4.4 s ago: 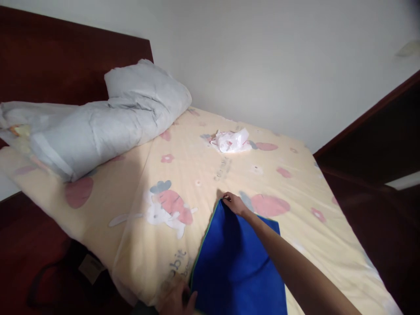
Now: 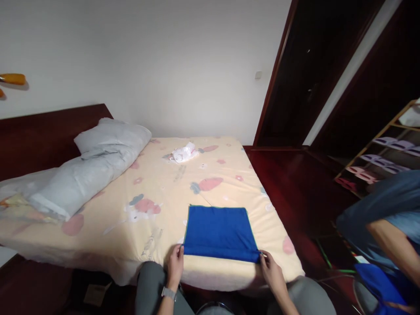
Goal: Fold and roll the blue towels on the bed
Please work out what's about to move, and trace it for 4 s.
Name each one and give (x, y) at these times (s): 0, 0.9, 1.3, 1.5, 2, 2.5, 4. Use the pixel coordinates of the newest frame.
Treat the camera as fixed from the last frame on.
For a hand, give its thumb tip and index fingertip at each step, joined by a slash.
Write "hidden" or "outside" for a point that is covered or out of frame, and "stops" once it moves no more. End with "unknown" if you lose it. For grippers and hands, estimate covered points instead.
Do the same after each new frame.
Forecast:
left hand: (183, 245)/(184, 247) (212, 269)/(216, 253) (188, 256)/(194, 245) (184, 253)/(191, 248) (182, 244)/(184, 241) (206, 255)/(211, 246) (199, 252)/(204, 244)
right hand: (260, 254)/(258, 252) (234, 271)/(228, 254) (262, 265)/(252, 251) (262, 261)/(252, 250) (259, 251)/(258, 248) (241, 256)/(238, 246) (246, 255)/(241, 245)

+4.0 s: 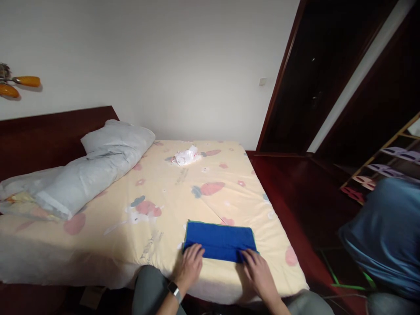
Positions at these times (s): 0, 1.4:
left hand: (199, 258)/(205, 250) (196, 243)/(202, 237)
right hand: (247, 264)/(242, 253) (247, 252)/(241, 243)

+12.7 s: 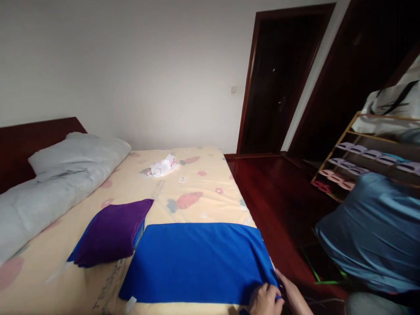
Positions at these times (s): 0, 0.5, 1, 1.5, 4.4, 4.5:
plain blue towel: (200, 262) (190, 263) (168, 263) (164, 260) (199, 258) (199, 263)
left hand: (280, 300)/(281, 295) (216, 282)/(222, 277) (128, 302)/(131, 299) (120, 300)/(125, 299) (165, 292)/(162, 304) (164, 301)/(160, 313)
right hand: (274, 271)/(271, 273) (227, 215)/(229, 221) (154, 226)/(157, 228) (152, 229)/(153, 229) (236, 295)/(239, 308) (237, 304)/outside

